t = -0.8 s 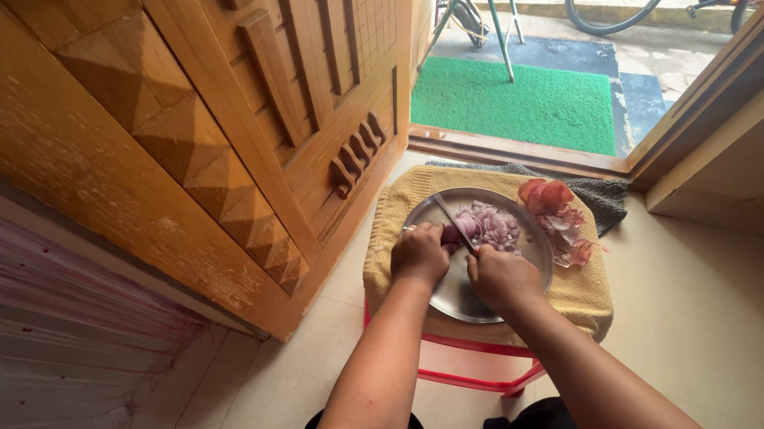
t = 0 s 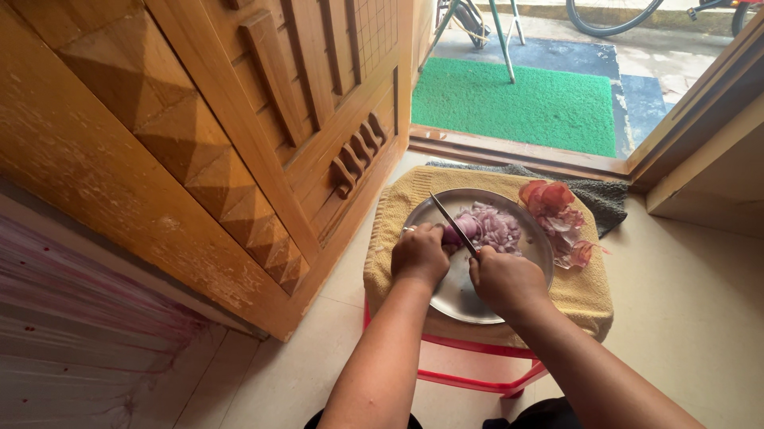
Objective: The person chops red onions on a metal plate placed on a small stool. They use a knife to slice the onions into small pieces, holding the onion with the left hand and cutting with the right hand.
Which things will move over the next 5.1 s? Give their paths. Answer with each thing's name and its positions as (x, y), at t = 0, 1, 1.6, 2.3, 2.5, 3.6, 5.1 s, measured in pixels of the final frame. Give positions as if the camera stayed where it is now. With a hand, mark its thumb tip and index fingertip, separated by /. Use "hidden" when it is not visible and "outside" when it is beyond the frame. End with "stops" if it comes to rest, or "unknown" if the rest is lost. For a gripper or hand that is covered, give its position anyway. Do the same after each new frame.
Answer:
kitchen knife: (462, 235) (461, 237) (461, 237) (460, 242) (459, 241) (507, 225) (485, 258)
red onion piece: (448, 236) (447, 237) (447, 237) (448, 236) (448, 236) (465, 228) (450, 226)
left hand: (452, 246)/(442, 240) (447, 242)/(441, 243) (448, 242)/(441, 238) (449, 245)/(443, 238) (448, 245)/(442, 236) (463, 231)/(473, 227) (455, 231)/(448, 220)
right hand: (471, 260)/(485, 265) (471, 260)/(485, 266) (474, 262)/(485, 267) (471, 264)/(481, 270) (470, 261)/(482, 267) (507, 247)/(502, 257) (496, 280)/(504, 289)

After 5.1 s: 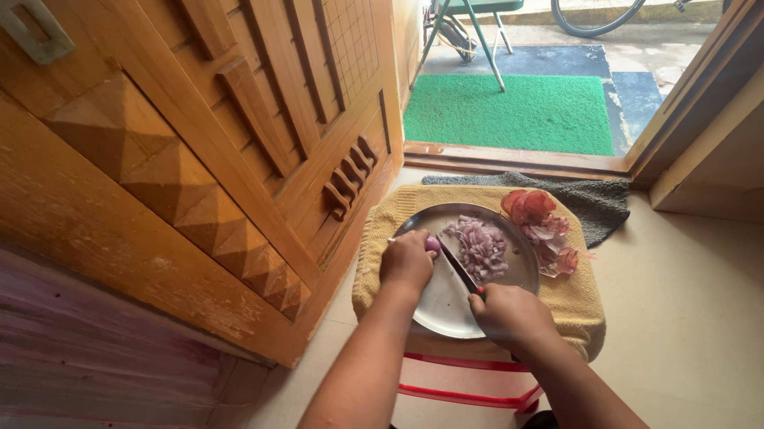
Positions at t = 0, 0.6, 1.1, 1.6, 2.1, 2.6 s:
kitchen knife: (464, 274) (455, 269) (454, 267) (446, 269) stops
right hand: (476, 295)/(487, 304) (462, 292)/(475, 301) (462, 288)/(473, 295) (449, 291)/(462, 299) (457, 284)/(469, 293) (448, 288)/(460, 296)

